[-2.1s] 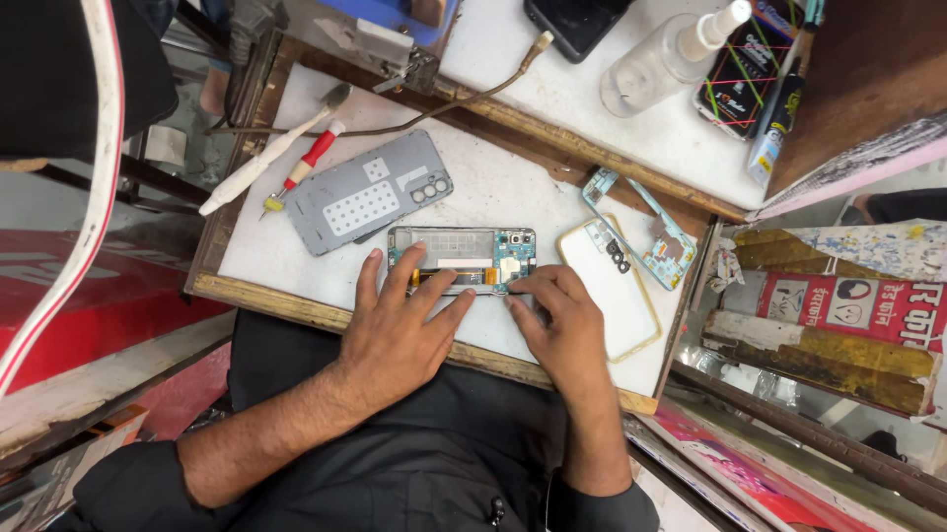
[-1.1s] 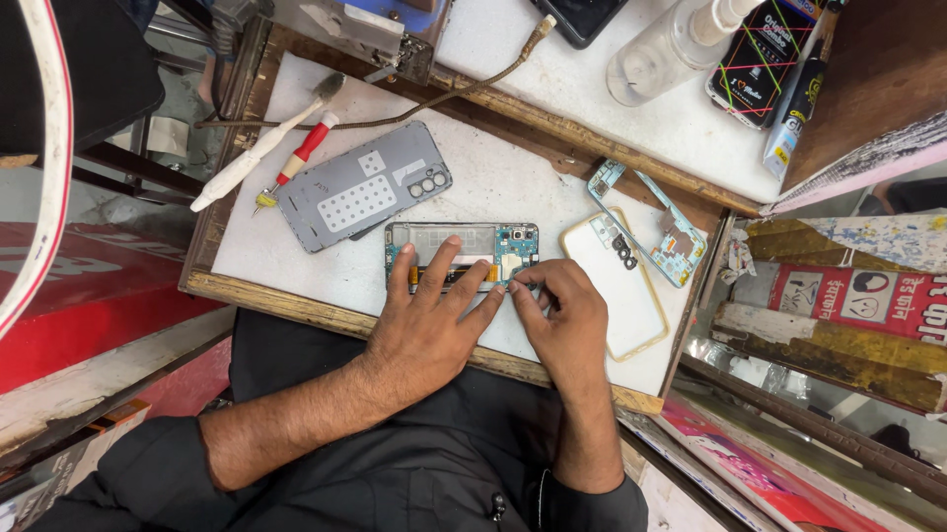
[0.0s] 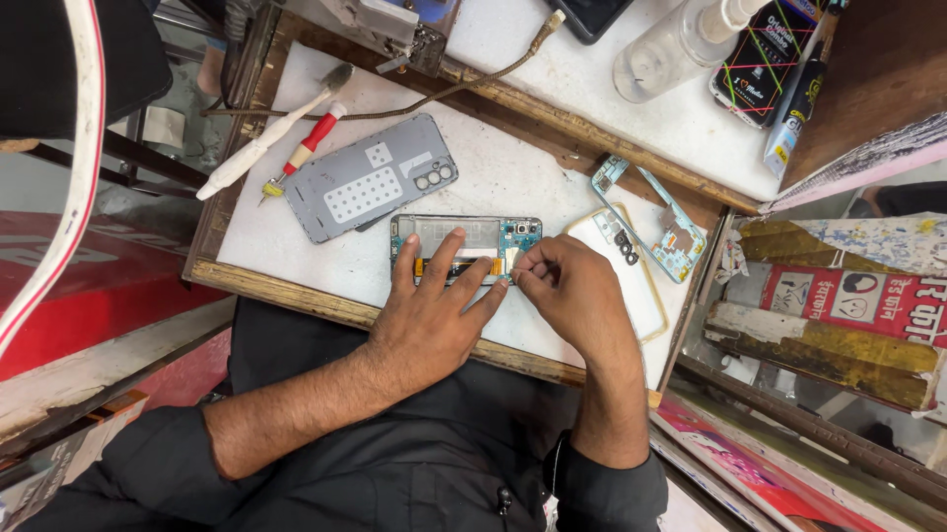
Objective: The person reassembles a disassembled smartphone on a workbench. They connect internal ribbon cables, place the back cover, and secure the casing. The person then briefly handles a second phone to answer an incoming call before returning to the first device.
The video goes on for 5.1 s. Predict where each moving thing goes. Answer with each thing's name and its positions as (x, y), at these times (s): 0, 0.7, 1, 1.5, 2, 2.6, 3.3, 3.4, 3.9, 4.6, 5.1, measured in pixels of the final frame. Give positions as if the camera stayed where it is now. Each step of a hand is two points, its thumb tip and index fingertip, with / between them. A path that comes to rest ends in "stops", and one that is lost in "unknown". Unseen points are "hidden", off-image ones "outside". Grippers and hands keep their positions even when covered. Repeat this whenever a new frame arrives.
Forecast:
left hand: (479, 314)/(498, 283) (474, 310)/(490, 278) (476, 310)/(496, 276) (453, 336)/(475, 300) (376, 282)/(386, 259) (365, 279)/(378, 258) (360, 277)/(373, 260) (362, 277)/(375, 260) (359, 275)/(371, 258) (373, 290)/(379, 273) (378, 297)/(377, 265)
right hand: (520, 276)/(525, 268) (513, 274)/(518, 267) (516, 274)/(522, 264) (523, 290)/(526, 278) (514, 306)/(508, 289) (497, 310)/(492, 281) (496, 306)/(489, 276) (497, 307)/(493, 276) (497, 303)/(492, 275) (505, 311)/(502, 290) (461, 329)/(457, 307)

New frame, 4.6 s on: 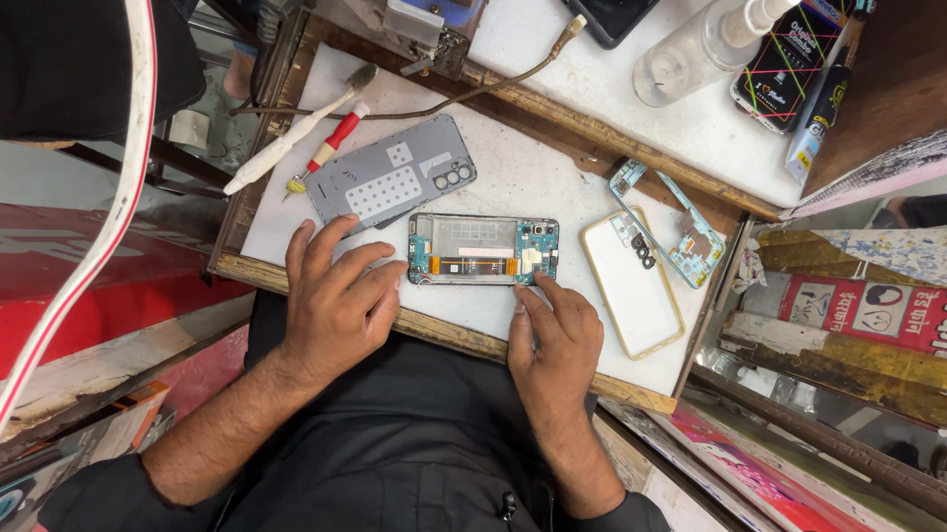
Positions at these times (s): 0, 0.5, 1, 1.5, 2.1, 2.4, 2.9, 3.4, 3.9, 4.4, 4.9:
opened smartphone with exposed circuit board: (482, 250) (482, 250) (507, 239) (520, 235) (527, 227) stops
left hand: (395, 285)/(401, 268) (400, 291)/(400, 260) (445, 312)/(457, 279) (461, 313)/(480, 272) (505, 297)/(506, 281) (503, 300)/(506, 285) (502, 304)/(503, 286) (479, 315)/(504, 285) (481, 313)/(505, 287) (485, 319)/(508, 293) (506, 300)/(508, 285)
right hand: (524, 310)/(521, 289) (480, 326)/(477, 303) (497, 321)/(531, 274) (549, 289)/(558, 236) (538, 320)/(527, 291) (536, 321)/(525, 291) (529, 329)/(519, 293) stops

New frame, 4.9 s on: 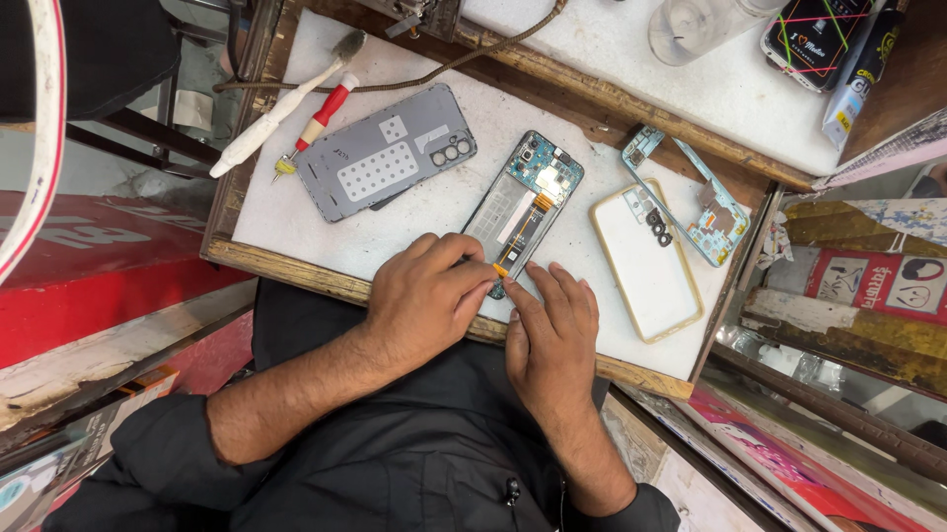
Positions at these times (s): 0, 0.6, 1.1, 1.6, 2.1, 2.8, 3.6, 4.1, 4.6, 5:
left hand: (487, 287)/(489, 271) (466, 302)/(490, 277) (463, 300)/(488, 270) (463, 300)/(488, 272) (465, 302)/(490, 275) (457, 307)/(486, 275) (465, 300)/(481, 270) stops
right hand: (519, 317)/(509, 279) (517, 327)/(508, 282) (514, 324)/(505, 277) (501, 326)/(503, 278) (500, 331)/(505, 281) (485, 333)/(503, 283) (516, 316)/(506, 283) (510, 309)/(498, 280) (520, 299)/(505, 276) (522, 295)/(508, 274)

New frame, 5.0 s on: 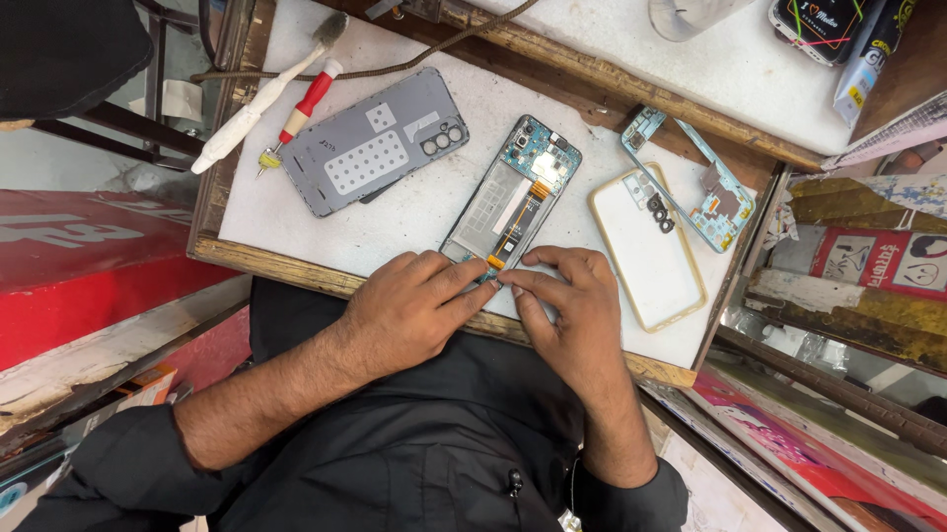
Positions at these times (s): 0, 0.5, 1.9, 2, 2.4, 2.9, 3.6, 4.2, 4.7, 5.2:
left hand: (466, 306)/(491, 282) (483, 299)/(491, 281) (488, 291)/(489, 277) (470, 295)/(489, 279) (467, 305)/(493, 282) (474, 302)/(488, 286) (470, 308)/(489, 282) (486, 287)/(475, 277) (488, 283)/(478, 270) (486, 292)/(480, 271)
right hand: (521, 294)/(505, 273) (513, 284)/(525, 275) (509, 281)/(527, 274) (509, 279)/(527, 271) (506, 273)/(525, 267) (509, 270)/(527, 263) (500, 273)/(528, 265) (497, 271)/(529, 264) (504, 278)/(532, 270) (506, 285)/(527, 277)

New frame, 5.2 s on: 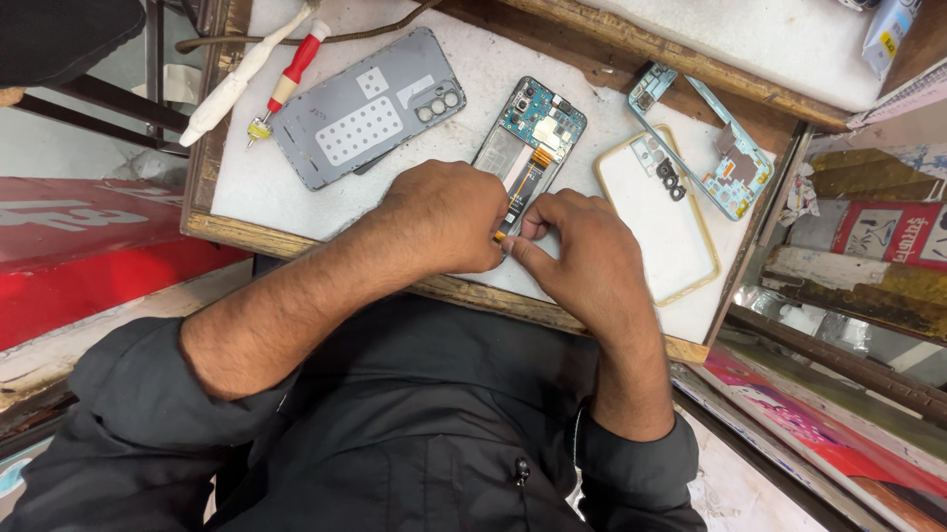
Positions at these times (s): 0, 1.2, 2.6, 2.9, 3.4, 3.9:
left hand: (487, 256)/(481, 235) (474, 261)/(469, 230) (456, 257)/(477, 229) (469, 271)/(492, 230) (482, 260)/(499, 230) (468, 253)/(483, 226)
right hand: (508, 248)/(531, 239) (493, 267)/(513, 250) (509, 251)/(518, 237) (524, 241)/(527, 226) (522, 221)/(535, 213) (508, 217)/(510, 207)

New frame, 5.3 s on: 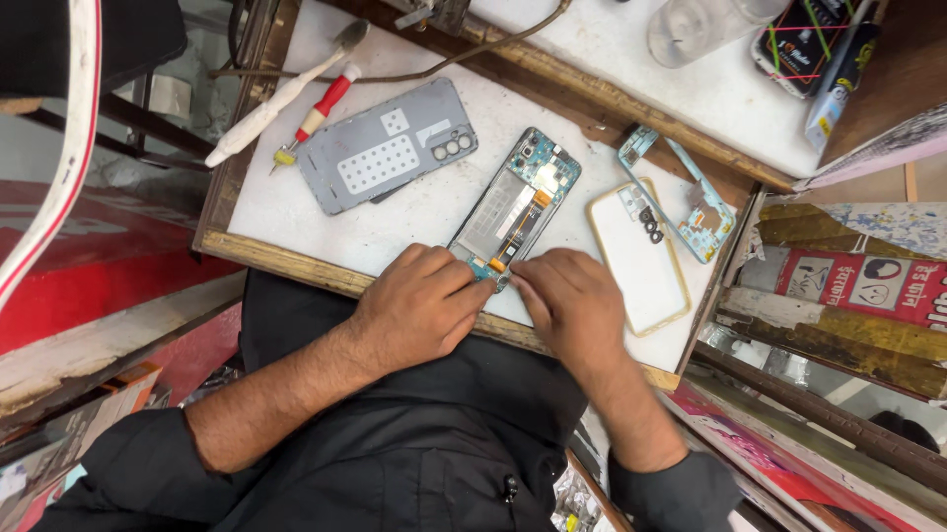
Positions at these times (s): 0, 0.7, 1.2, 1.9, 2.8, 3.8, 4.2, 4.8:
opened smartphone with exposed circuit board: (515, 208) (515, 208) (515, 208) (517, 205) (513, 205) (520, 211) (522, 227) (519, 221)
gray phone back cover: (386, 146) (386, 146) (386, 146) (386, 146) (386, 146) (386, 146) (392, 156) (387, 118)
left hand: (475, 309)/(491, 287) (467, 289)/(480, 264) (474, 276)/(485, 255) (466, 263)/(478, 230) (485, 294)/(493, 259) (513, 302)/(515, 268) (466, 214)/(477, 175) (468, 205)/(479, 168)
right hand: (518, 278)/(520, 269) (522, 292)/(521, 270) (517, 283)/(523, 259) (514, 283)/(520, 262) (541, 294)/(550, 266) (549, 314)/(559, 278) (515, 314)/(576, 266) (555, 300)/(577, 241)

